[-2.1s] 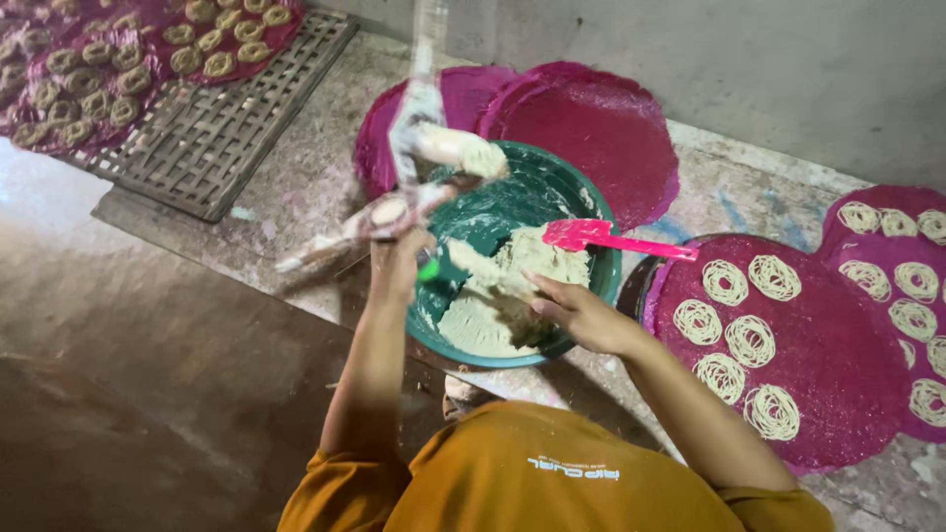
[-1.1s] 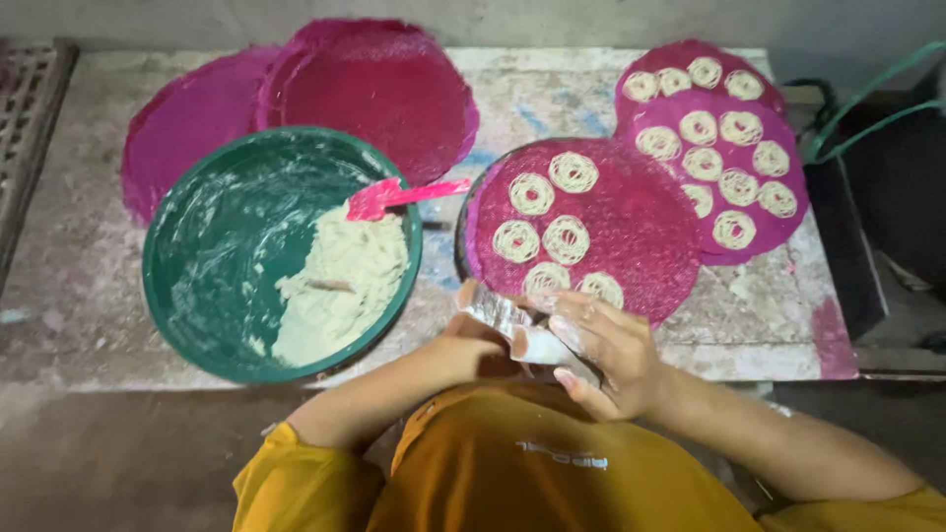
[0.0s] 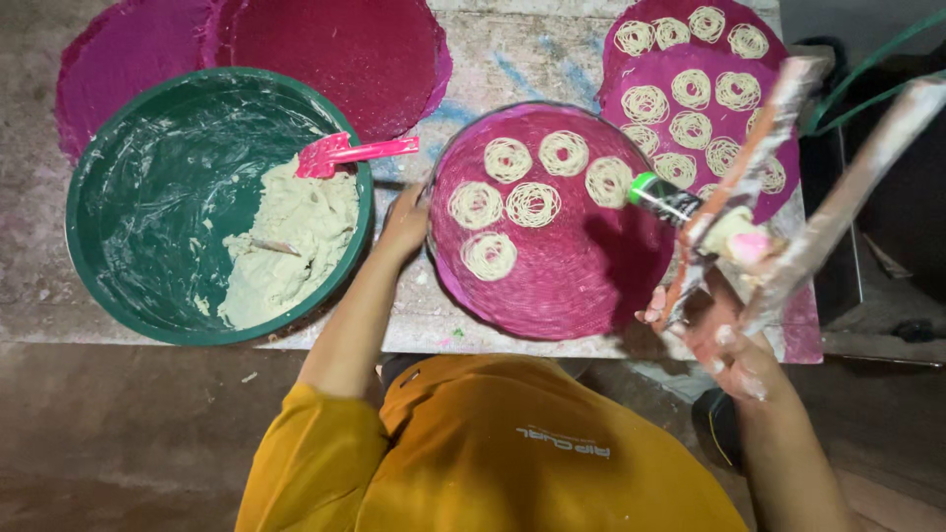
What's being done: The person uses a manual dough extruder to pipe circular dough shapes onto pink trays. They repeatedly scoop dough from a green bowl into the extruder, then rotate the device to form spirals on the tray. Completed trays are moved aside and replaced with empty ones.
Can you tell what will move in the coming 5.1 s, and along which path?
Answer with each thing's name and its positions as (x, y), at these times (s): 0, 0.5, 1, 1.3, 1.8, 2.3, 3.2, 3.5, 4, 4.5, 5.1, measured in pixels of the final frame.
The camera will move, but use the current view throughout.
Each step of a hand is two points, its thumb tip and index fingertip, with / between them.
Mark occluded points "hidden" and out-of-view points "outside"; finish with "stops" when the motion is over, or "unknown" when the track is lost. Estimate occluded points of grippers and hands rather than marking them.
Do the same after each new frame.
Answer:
wooden dough extruder: (739, 239) (569, 279) (541, 254) (553, 237) (556, 230) (578, 222) (607, 225) (589, 215) (608, 209) (652, 208) (648, 233)
left hand: (437, 180)/(437, 157) (453, 161)/(538, 127) (431, 175)/(444, 174) (441, 152)/(456, 152) (437, 144)/(459, 144) (486, 273)/(491, 236) (501, 130)/(525, 146) (487, 118)/(512, 132) (528, 133)/(566, 157) (529, 243)/(536, 214) (567, 124)/(589, 148)
right hand: (724, 335)/(687, 258) (656, 298)/(584, 282) (592, 278)/(597, 330) (601, 260)/(606, 306) (599, 255)/(599, 285) (618, 249)/(608, 275) (655, 241)/(660, 295) (636, 234)/(639, 287) (646, 226)/(647, 266) (690, 231)/(667, 266) (687, 263)/(679, 295)

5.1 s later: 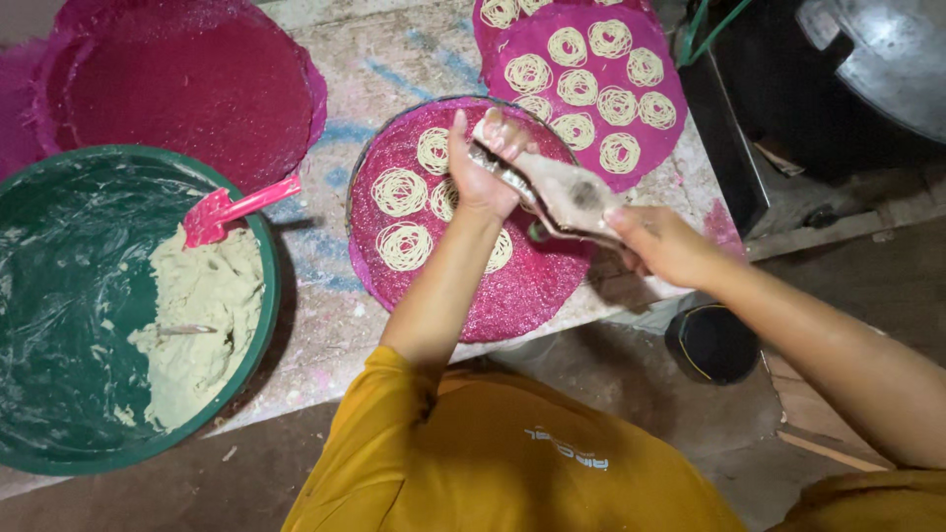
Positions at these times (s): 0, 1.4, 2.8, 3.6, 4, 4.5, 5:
wooden dough extruder: (569, 199) (643, 183) (558, 290) (642, 268) (716, 295) (664, 266) (619, 278)
left hand: (459, 112)/(488, 131) (544, 205)/(541, 170) (471, 188)/(474, 215) (519, 285)/(520, 230) (395, 268)/(398, 238) (379, 306)/(359, 286) (352, 273)/(332, 258)
right hand: (613, 219)/(616, 250) (665, 195)/(665, 236) (609, 285)/(616, 311) (683, 302)/(640, 310) (712, 326)/(675, 311) (659, 282)/(667, 290) (618, 303)/(658, 315)

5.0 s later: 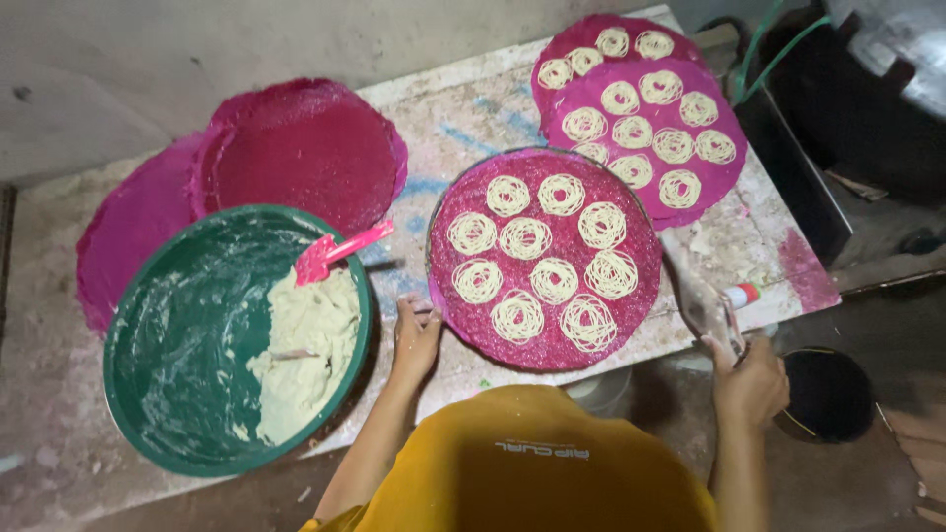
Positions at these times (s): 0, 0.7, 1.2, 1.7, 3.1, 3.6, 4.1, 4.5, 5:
wooden dough extruder: (702, 303) (711, 287) (711, 287) (711, 287) (700, 328) (810, 366) (868, 330) (832, 326) (855, 325)
round dark pink mesh liner: (542, 259) (528, 267) (524, 270) (545, 257) (687, 225) stops
round dark pink mesh liner: (303, 163) (303, 163) (303, 163) (303, 163) (303, 163) (303, 163) (280, 164) (282, 167) (436, 65)
left hand: (440, 305)/(422, 292) (429, 298)/(434, 288) (428, 288)/(428, 287) (451, 266)/(447, 265) (550, 361)/(549, 309) (372, 146)/(366, 134) (360, 218)/(350, 151) (327, 155)/(327, 157) (431, 124)/(452, 115)
right hand: (702, 332)/(747, 344) (593, 175)/(597, 170) (593, 189)/(608, 177) (637, 171)/(646, 163) (719, 378)/(735, 344) (774, 436)/(826, 395) (766, 367)/(820, 349) (749, 367)/(794, 352) (770, 358)/(807, 350)

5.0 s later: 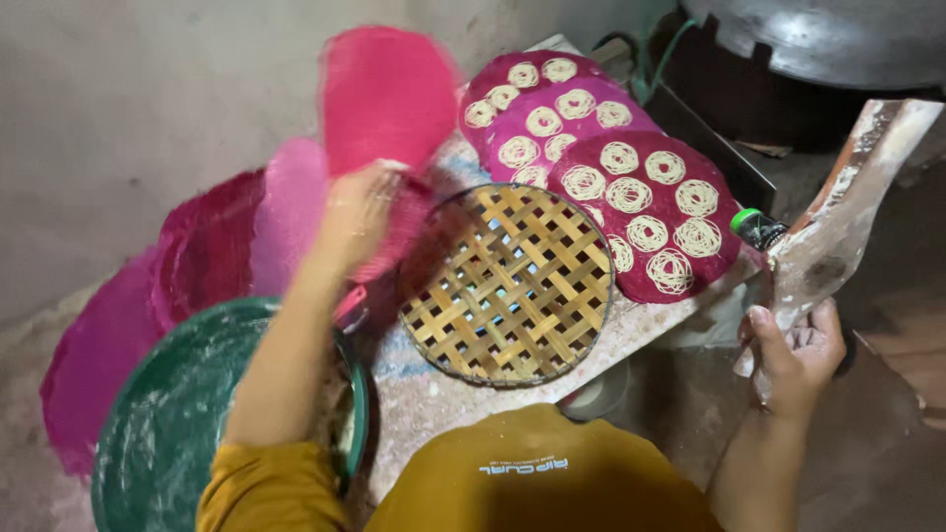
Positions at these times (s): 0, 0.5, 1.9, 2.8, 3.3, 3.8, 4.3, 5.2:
wooden dough extruder: (813, 259) (841, 243) outside outside outside outside (108, 529) (140, 530)
wooden dough scraper stick: (310, 431) (310, 431) hidden hidden hidden (190, 495) (112, 501) (151, 502)
round dark pink mesh liner: (384, 126) (515, 284) (510, 264) stops
round light purple mesh liner: (296, 214) (295, 251) stops
left hand: (393, 178)/(411, 166) (555, 321)/(551, 286) outside (199, 512)/(176, 512) (216, 505)/(180, 505) (226, 503)/(186, 483) (173, 494)/(121, 493) (186, 495)/(87, 500)
right hand: (753, 309)/(782, 293) (786, 294)/(811, 283) (141, 429)/(91, 449) (299, 422)/(291, 422) (343, 481)/(313, 490) (231, 466)/(241, 440) (230, 451)/(197, 431) (199, 459)/(225, 444)

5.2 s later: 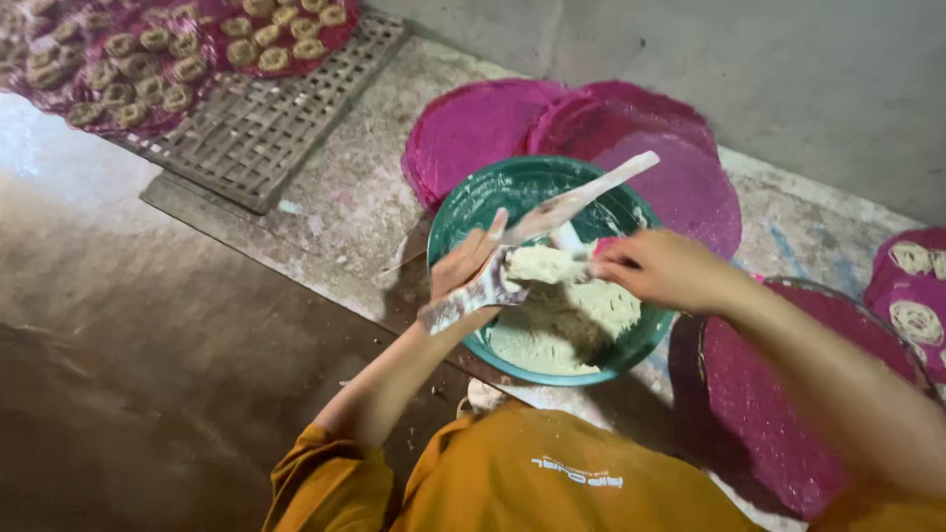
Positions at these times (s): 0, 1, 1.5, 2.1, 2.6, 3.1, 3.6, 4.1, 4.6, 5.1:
wooden dough extruder: (510, 266) (500, 267) (479, 234) (475, 217) (436, 183) (712, 366) (875, 438) outside (887, 446) (906, 442)
wooden dough scraper stick: (569, 267) (539, 272) (516, 250) (515, 273) (519, 298) (524, 321) (529, 344) stops
left hand: (518, 272)/(495, 213) (508, 278)/(511, 227) (496, 239)/(482, 198) (496, 225)/(474, 180) (450, 200)/(443, 175) (653, 404)/(670, 368) (847, 494)/(881, 468) (853, 354)/(930, 319) (785, 331)/(802, 331) (794, 327)/(810, 330)
right hand: (590, 273)/(590, 278) (621, 292)/(610, 278) (563, 280)/(552, 276) (550, 303)/(540, 271) (563, 331)/(553, 306) (882, 353)/(843, 267) (936, 513)/outside outside outside outside

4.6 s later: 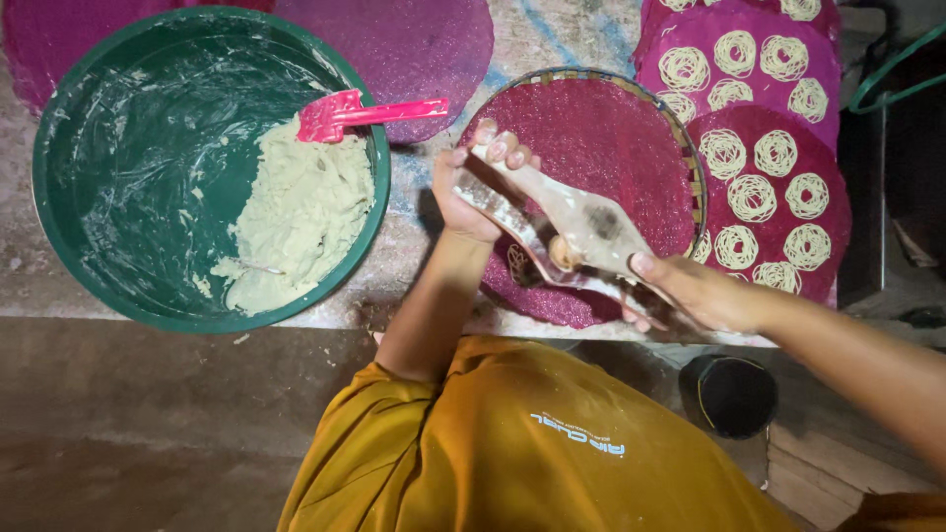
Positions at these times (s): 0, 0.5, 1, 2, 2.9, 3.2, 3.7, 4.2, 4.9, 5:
wooden dough extruder: (584, 236) (595, 227) (597, 202) (783, 287) (742, 288) (760, 310) (761, 294) (759, 290) (739, 272) (738, 277)
round dark pink mesh liner: (579, 199) (579, 199) (579, 199) (579, 199) (579, 199) (565, 233) stops
piped dough spiral: (523, 266) (523, 266) (523, 266) (523, 266) (569, 292) (555, 311) (539, 293) (553, 300) hidden hidden
left hand: (460, 154)/(479, 146) (466, 146)/(484, 142) (502, 174)/(528, 186) (441, 197)/(439, 187) (576, 305)/(578, 269) (571, 334)/(567, 297) (555, 313)/(559, 275) (569, 323)/(592, 288) (532, 336)/(550, 295) (538, 346)/(556, 307)
right hand: (643, 257)/(632, 317) (650, 250)/(648, 304) (650, 235)/(640, 268) (808, 365)/(746, 303) (766, 368)/(695, 303) (783, 391)/(718, 322) (772, 375)/(713, 308) (767, 371)/(735, 306) (764, 353)/(714, 288) (752, 362)/(717, 297)

